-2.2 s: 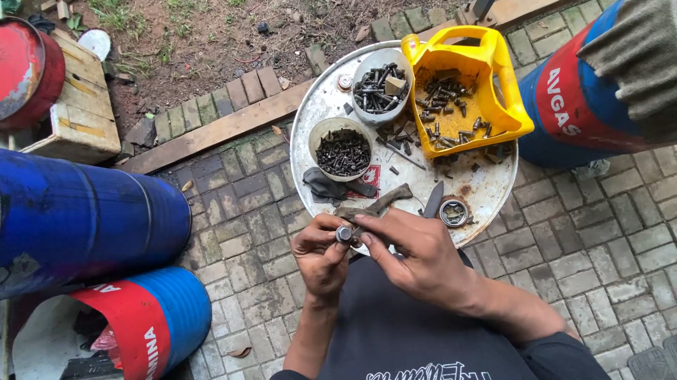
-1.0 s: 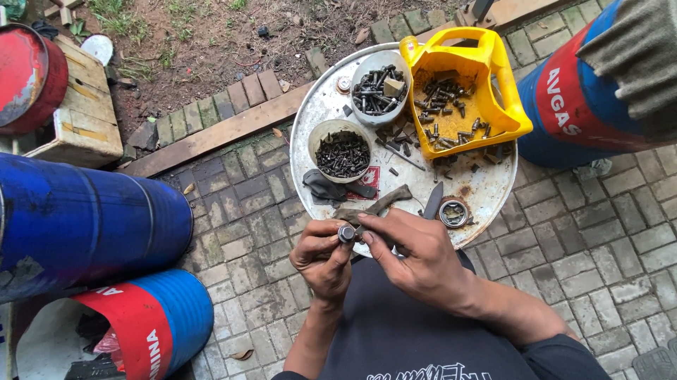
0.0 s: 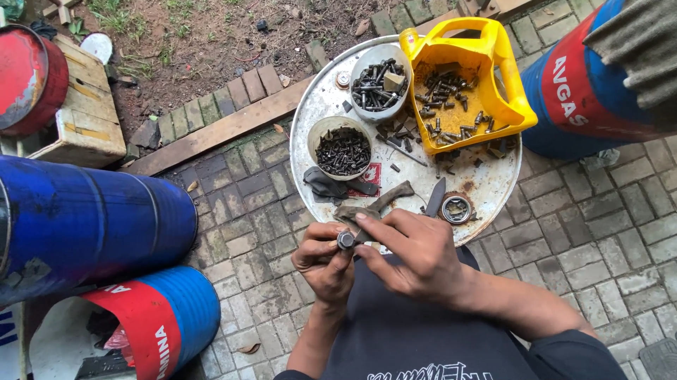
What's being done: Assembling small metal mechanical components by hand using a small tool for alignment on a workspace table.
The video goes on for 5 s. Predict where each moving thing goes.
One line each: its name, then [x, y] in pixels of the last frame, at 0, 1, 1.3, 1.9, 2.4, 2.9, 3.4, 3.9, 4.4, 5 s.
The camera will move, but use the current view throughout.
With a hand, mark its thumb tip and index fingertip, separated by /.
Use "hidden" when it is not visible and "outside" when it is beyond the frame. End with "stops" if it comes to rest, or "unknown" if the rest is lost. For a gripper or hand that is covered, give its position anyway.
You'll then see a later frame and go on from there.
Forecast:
small metal flange bolt: [346, 240] [346, 240] [348, 237] [347, 235] [348, 232] [347, 227] [350, 219] [343, 221] [342, 229] [346, 233]
small flat dark scraping tool: [363, 237] [363, 237] [364, 237] [362, 238] [364, 235] [364, 230] [365, 224] [365, 238] [367, 231] [368, 239]
left hand: [349, 246]/[336, 247] [349, 246]/[337, 247] [349, 245]/[337, 245] [348, 245]/[336, 242] [350, 241]/[337, 239] [353, 233]/[339, 239] [353, 224]/[341, 232] [346, 227]/[332, 226] [342, 238]/[333, 221] [349, 241]/[340, 227]
right hand: [361, 247]/[357, 220] [366, 238]/[360, 215] [367, 238]/[360, 216] [362, 247]/[353, 226] [367, 235]/[352, 225] [363, 229]/[349, 217] [364, 222]/[351, 209] [348, 264]/[349, 230] [363, 236]/[350, 221] [363, 236]/[358, 233]

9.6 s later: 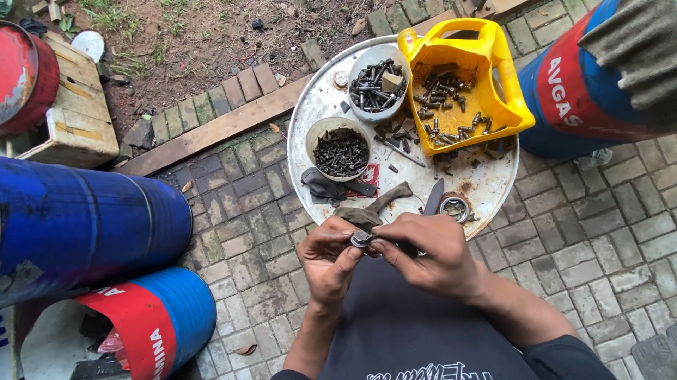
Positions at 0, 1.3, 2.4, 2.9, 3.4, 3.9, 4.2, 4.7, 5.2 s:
small metal flange bolt: [360, 240] [360, 243] [358, 238] [357, 235] [358, 230] stops
small flat dark scraping tool: [382, 240] [374, 246] [373, 240] [374, 233] [374, 235] [375, 230] stops
left hand: [361, 247]/[350, 236] [358, 251]/[352, 237] [352, 243]/[352, 229] [354, 240]/[355, 226] [352, 236]/[349, 224] stops

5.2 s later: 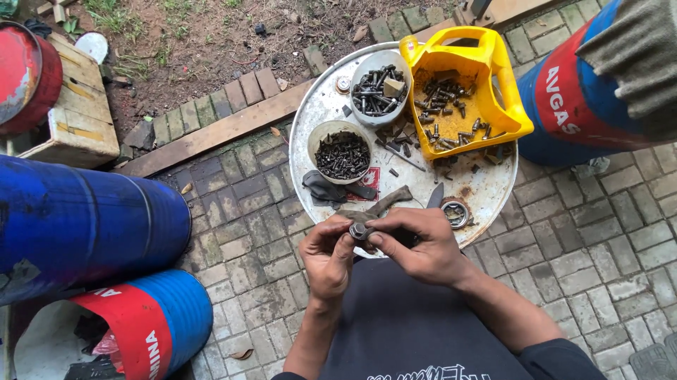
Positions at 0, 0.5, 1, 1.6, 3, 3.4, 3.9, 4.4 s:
right hand: [370, 231]/[364, 227] [375, 232]/[366, 228] [378, 230]/[369, 226] [380, 229]/[366, 223] [381, 231]/[367, 226] [386, 231]/[374, 224] [378, 230]/[371, 225] [376, 227]/[372, 222]

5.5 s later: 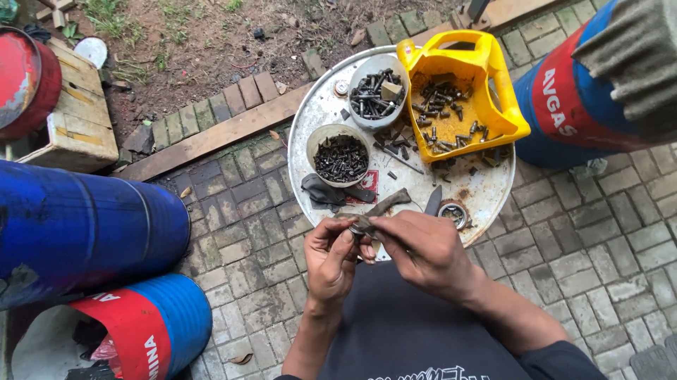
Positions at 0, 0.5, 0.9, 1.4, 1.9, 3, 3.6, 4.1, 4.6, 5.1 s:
small metal flange bolt: [357, 230] [336, 206] [349, 217] [350, 216] [407, 232] [481, 220] [495, 221] [492, 221] [495, 219] [499, 222]
small flat dark scraping tool: [366, 225] [365, 213] [379, 218] [399, 225] [424, 234] [508, 217] [509, 217] [506, 216] [509, 216] [521, 217]
left hand: [349, 232]/[352, 221] [332, 210]/[334, 202] [348, 214]/[347, 210] [350, 214]/[350, 210] [394, 228]/[401, 223] [476, 224]/[479, 216] [491, 222]/[490, 216] [489, 221]/[486, 215] [495, 220]/[489, 215] [500, 230]/[499, 212]
right hand: [376, 230]/[368, 226] [372, 212]/[365, 204] [370, 223]/[373, 222] [395, 213]/[394, 213] [414, 244]/[412, 229] [515, 229]/[498, 195] [516, 225]/[504, 194] [512, 227]/[501, 196] [515, 226]/[502, 196] [527, 225]/[510, 195]

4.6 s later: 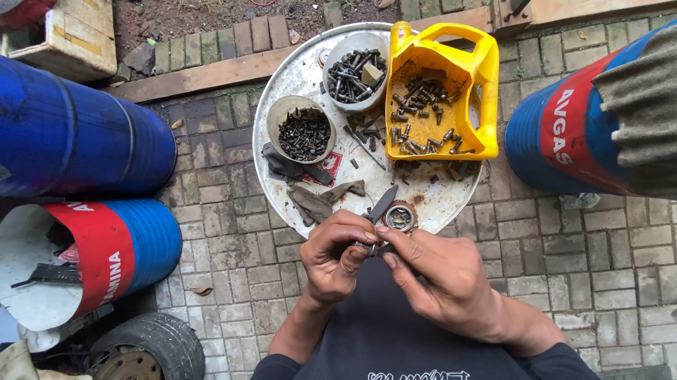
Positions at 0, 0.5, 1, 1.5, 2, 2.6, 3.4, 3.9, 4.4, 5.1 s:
small metal flange bolt: [369, 248] [367, 253] [369, 255] [362, 248] [365, 240] [363, 234] [367, 226] [370, 223] [366, 223] [364, 219]
small flat dark scraping tool: [385, 248] [391, 254] [394, 248] [389, 251] [385, 244] [384, 241] [387, 229] [387, 232] [387, 228] [384, 222]
left hand: [363, 250]/[371, 241] [362, 262]/[375, 242] [369, 265]/[371, 245] [368, 264]/[349, 237] [369, 257]/[359, 234] [369, 249]/[354, 230] [371, 239]/[359, 227] [375, 236]/[364, 222] [370, 235]/[361, 214] [373, 228]/[355, 214]
right hand: [391, 259]/[383, 227] [395, 262]/[387, 230] [389, 257]/[384, 247] [393, 262]/[394, 246] [386, 255]/[388, 241] [392, 250]/[395, 236] [388, 240]/[389, 235] [385, 243]/[389, 245] [392, 234]/[388, 242] [386, 229]/[385, 240]

